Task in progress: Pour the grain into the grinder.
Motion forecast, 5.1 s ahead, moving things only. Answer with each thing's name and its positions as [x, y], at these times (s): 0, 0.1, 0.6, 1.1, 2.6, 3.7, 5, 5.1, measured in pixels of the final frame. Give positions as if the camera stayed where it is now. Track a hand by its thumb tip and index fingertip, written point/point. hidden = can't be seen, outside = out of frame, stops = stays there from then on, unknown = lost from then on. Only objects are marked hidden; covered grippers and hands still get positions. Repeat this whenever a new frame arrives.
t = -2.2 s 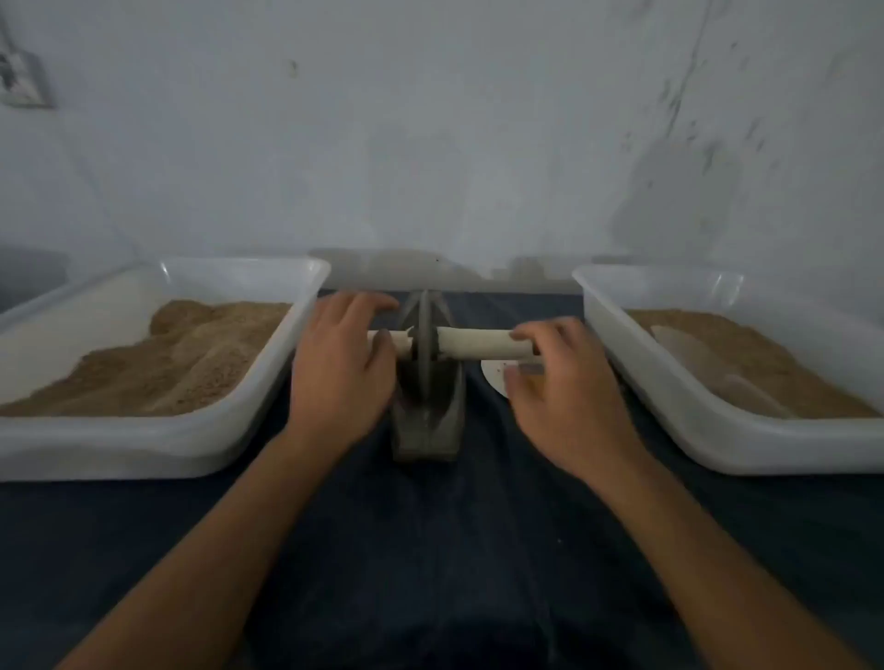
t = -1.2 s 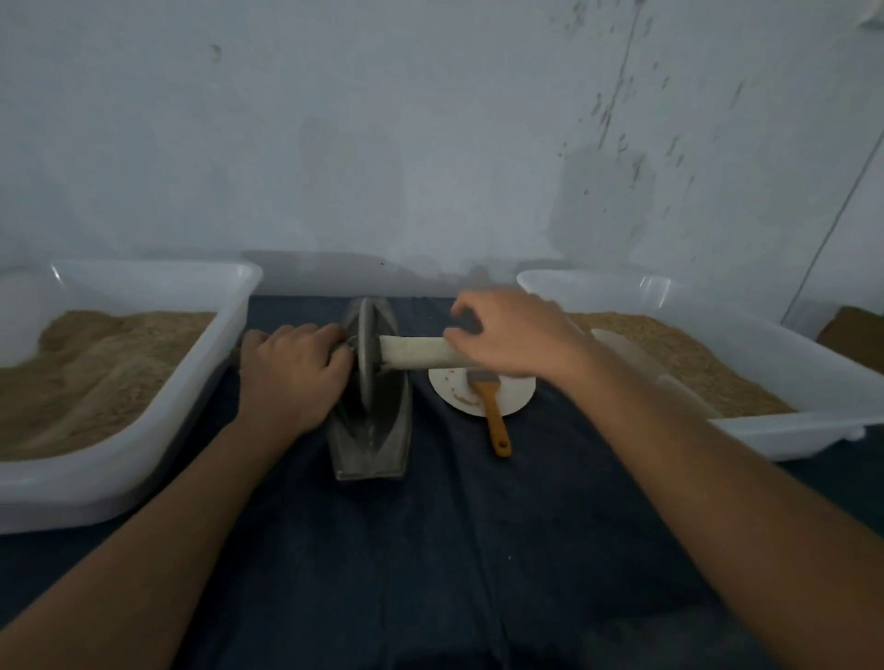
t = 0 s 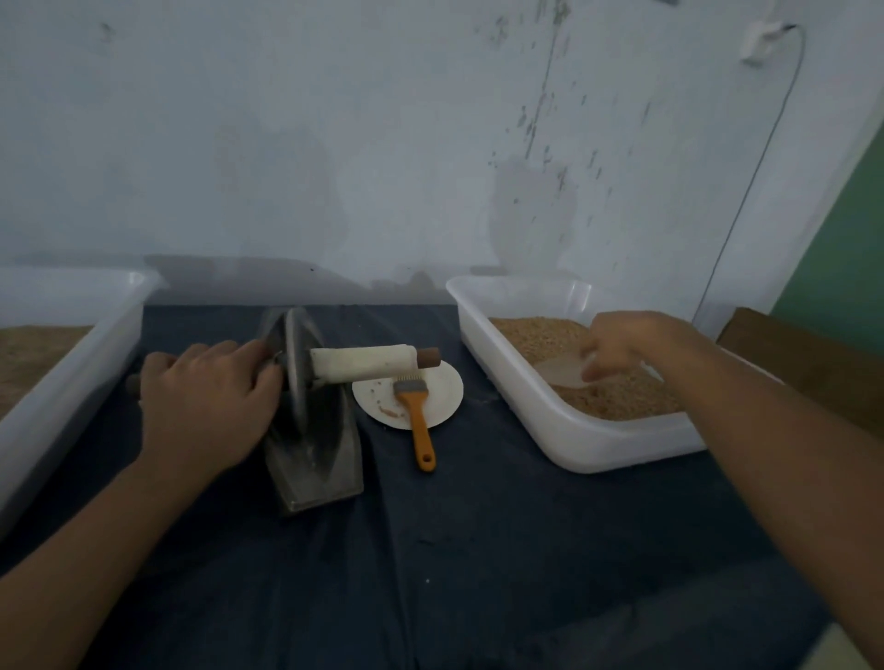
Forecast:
metal grinding wheel with white-wrapped handles: [296, 367] [296, 366] [295, 369] [269, 324] [232, 304] [265, 335] [249, 320] [250, 321]
clear plastic scoop: [568, 369] [555, 366] [540, 345] [543, 306] [322, 359] [546, 357] [418, 328] [395, 339]
left hand: [267, 361]/[253, 389] [269, 362]/[254, 391] [274, 390]/[272, 365] [253, 348]/[246, 329] [220, 328]/[212, 312] [243, 362]/[239, 332] [233, 347]/[229, 328] [236, 348]/[229, 328]
right hand: [582, 375]/[588, 354] [561, 374]/[565, 354] [549, 354]/[563, 368] [561, 314]/[566, 326] [384, 353]/[393, 351] [547, 364]/[568, 373] [465, 326]/[459, 331] [441, 333]/[437, 332]

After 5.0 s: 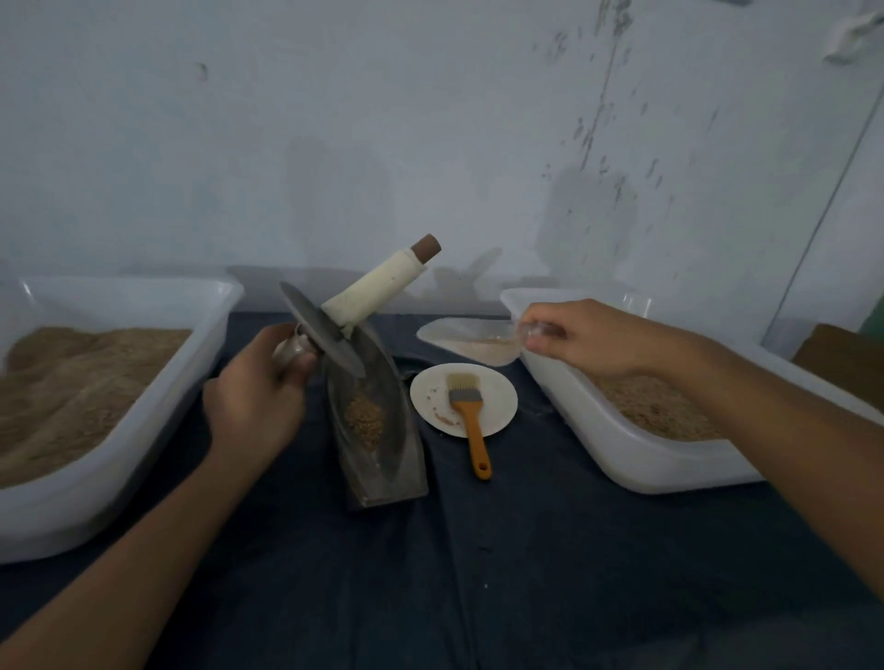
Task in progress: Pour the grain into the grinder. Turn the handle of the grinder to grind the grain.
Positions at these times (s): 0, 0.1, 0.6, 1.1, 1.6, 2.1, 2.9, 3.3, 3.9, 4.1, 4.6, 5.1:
metal grinding wheel with white-wrapped handles: [322, 329] [323, 330] [313, 327] [310, 325] [339, 348] [358, 361] [364, 371] [374, 371] [382, 390] [379, 376] [372, 379] [378, 342]
clear plastic scoop: [478, 340] [455, 350] [394, 367] [396, 350] [587, 337] [588, 365] [575, 355] stops
left hand: [308, 353]/[305, 336] [310, 354]/[305, 336] [299, 351]/[289, 330] [297, 350]/[285, 327] [319, 375]/[316, 343] [337, 378]/[336, 345] [342, 387]/[347, 360] [356, 381]/[364, 362] [316, 381]/[311, 374] [318, 365]/[311, 375] [328, 380]/[318, 380] [336, 320]/[324, 341]
right hand: [523, 339]/[517, 344] [498, 345]/[494, 344] [448, 341]/[437, 339] [453, 353]/[450, 341] [601, 348]/[628, 355] [603, 339]/[620, 346] [401, 336]/[431, 372] [407, 333]/[437, 370] [428, 357]/[441, 396] [422, 343]/[441, 385] [414, 342]/[427, 378] [415, 309]/[431, 343]

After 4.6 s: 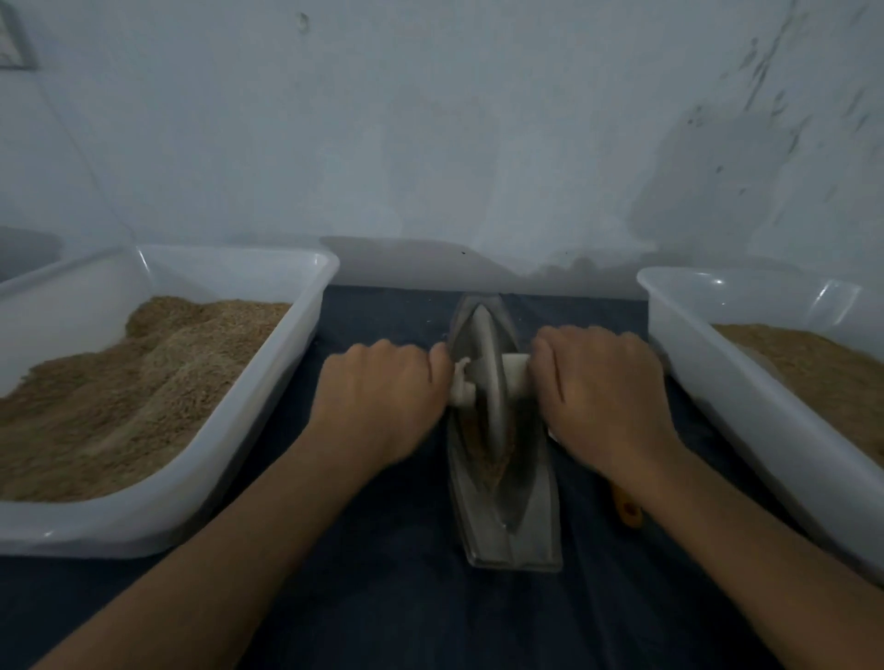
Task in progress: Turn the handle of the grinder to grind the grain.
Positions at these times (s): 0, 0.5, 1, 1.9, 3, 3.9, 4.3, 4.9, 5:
metal grinding wheel with white-wrapped handles: [489, 380] [488, 328] [489, 385] [491, 335] [496, 381] [498, 409] [483, 329] [497, 348] [500, 333]
left hand: [434, 375]/[424, 375] [440, 300]/[424, 324] [427, 379]/[416, 383] [430, 301]/[414, 320] [433, 366]/[414, 383] [438, 388]/[421, 418] [432, 309]/[425, 321] [445, 311]/[431, 332] [446, 292]/[430, 322]
right hand: [548, 337]/[560, 384] [536, 291]/[554, 334] [559, 345]/[564, 393] [546, 308]/[558, 334] [560, 344]/[560, 388] [567, 382]/[556, 362] [541, 300]/[548, 326] [555, 318]/[561, 365] [554, 323]/[552, 338]

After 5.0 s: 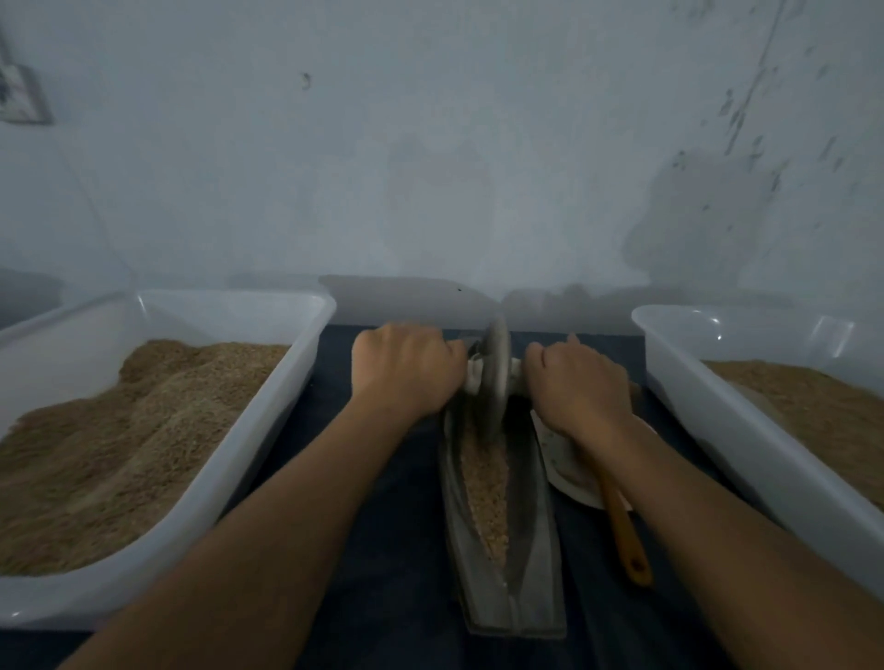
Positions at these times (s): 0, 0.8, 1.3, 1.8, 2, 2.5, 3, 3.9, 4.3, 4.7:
metal grinding wheel with white-wrapped handles: [496, 376] [489, 368] [491, 407] [499, 444] [482, 422] [489, 444] [498, 373] [498, 427] [480, 380] [494, 450]
left hand: [441, 335]/[426, 366] [433, 339]/[424, 358] [432, 393]/[419, 405] [436, 439]/[420, 446] [421, 414]/[410, 426] [424, 448]/[412, 451] [441, 336]/[433, 361] [434, 410]/[427, 396] [420, 366]/[411, 377] [434, 422]/[420, 384]
right hand: [550, 364]/[548, 380] [548, 359]/[550, 363] [550, 376]/[557, 424] [567, 412]/[548, 443] [539, 376]/[548, 430] [552, 406]/[547, 442] [541, 367]/[549, 375] [558, 396]/[561, 448] [531, 333]/[543, 377] [556, 408]/[541, 412]

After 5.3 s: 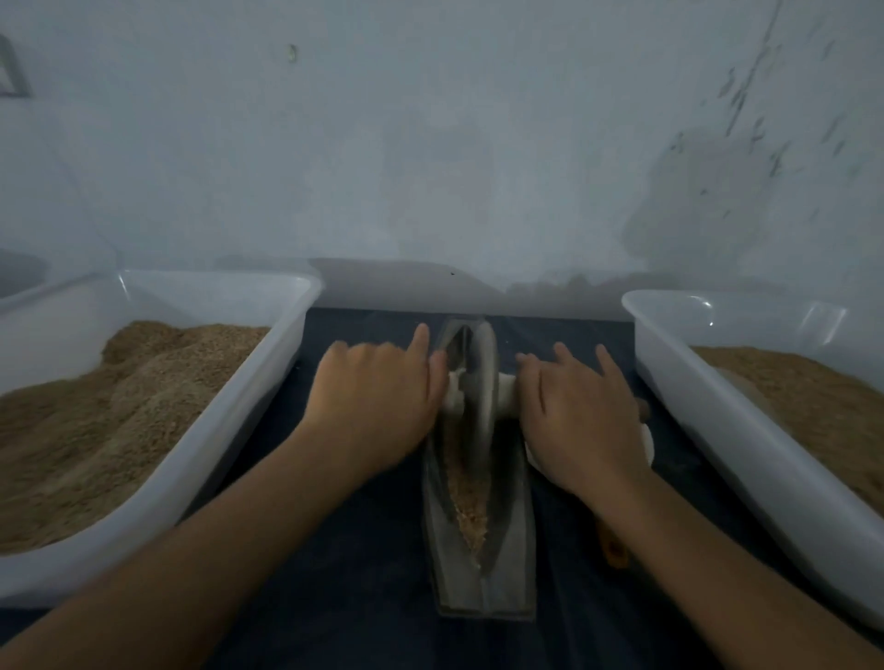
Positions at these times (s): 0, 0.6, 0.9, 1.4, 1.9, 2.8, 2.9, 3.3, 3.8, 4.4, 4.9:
metal grinding wheel with white-wrapped handles: [482, 395] [465, 357] [474, 437] [474, 371] [469, 379] [457, 355] [456, 369] [472, 418] [473, 405] [472, 360] [471, 402]
left hand: [434, 366]/[424, 349] [411, 342]/[404, 354] [416, 412]/[412, 363] [424, 340]/[414, 356] [418, 350]/[415, 348] [407, 348]/[402, 356] [412, 357]/[401, 361] [420, 390]/[420, 381] [419, 391]/[407, 395] [409, 330]/[404, 346] [417, 375]/[409, 376]
right hand: [539, 368]/[522, 390] [526, 311]/[520, 356] [536, 403]/[527, 376] [525, 341]/[530, 386] [517, 340]/[514, 381] [512, 304]/[518, 360] [511, 321]/[515, 361] [526, 382]/[516, 363] [532, 376]/[523, 363] [526, 332]/[516, 372] [523, 374]/[519, 358]

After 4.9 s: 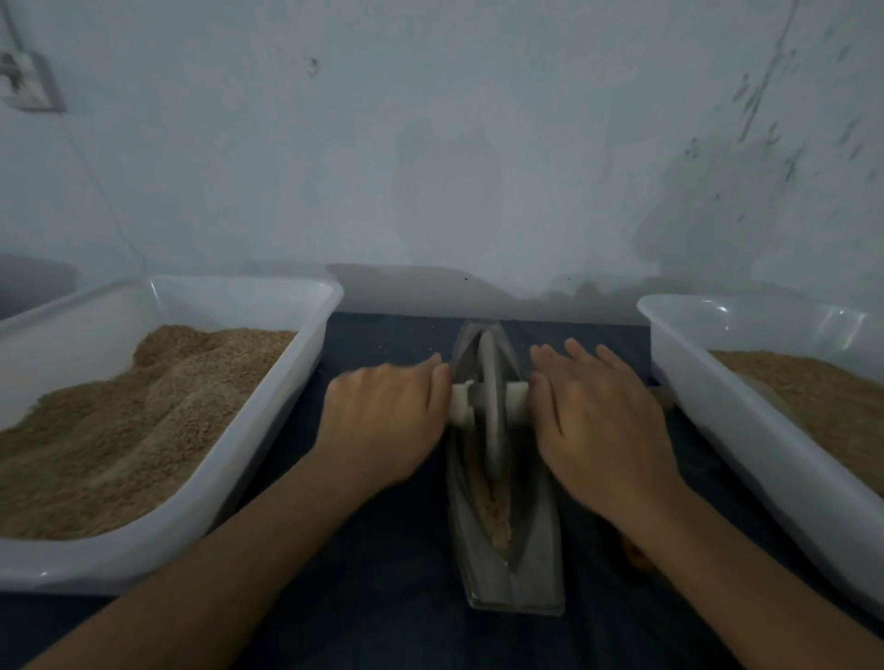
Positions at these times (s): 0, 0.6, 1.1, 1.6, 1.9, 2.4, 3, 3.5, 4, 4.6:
metal grinding wheel with white-wrapped handles: [492, 403] [487, 439] [502, 373] [498, 392] [499, 377] [489, 377] [492, 435] [496, 389] [484, 378] [495, 430]
left hand: [441, 377]/[431, 378] [429, 421]/[427, 384] [441, 342]/[432, 363] [447, 364]/[428, 370] [442, 358]/[425, 361] [437, 354]/[422, 369] [436, 413]/[435, 377] [442, 364]/[430, 384] [427, 364]/[418, 374] [435, 393]/[439, 406]
right hand: [544, 375]/[538, 360] [552, 418]/[535, 381] [551, 348]/[541, 376] [549, 369]/[539, 365] [553, 347]/[543, 386] [538, 345]/[531, 376] [548, 417]/[539, 378] [543, 363]/[537, 380] [533, 347]/[528, 364] [550, 410]/[534, 372]

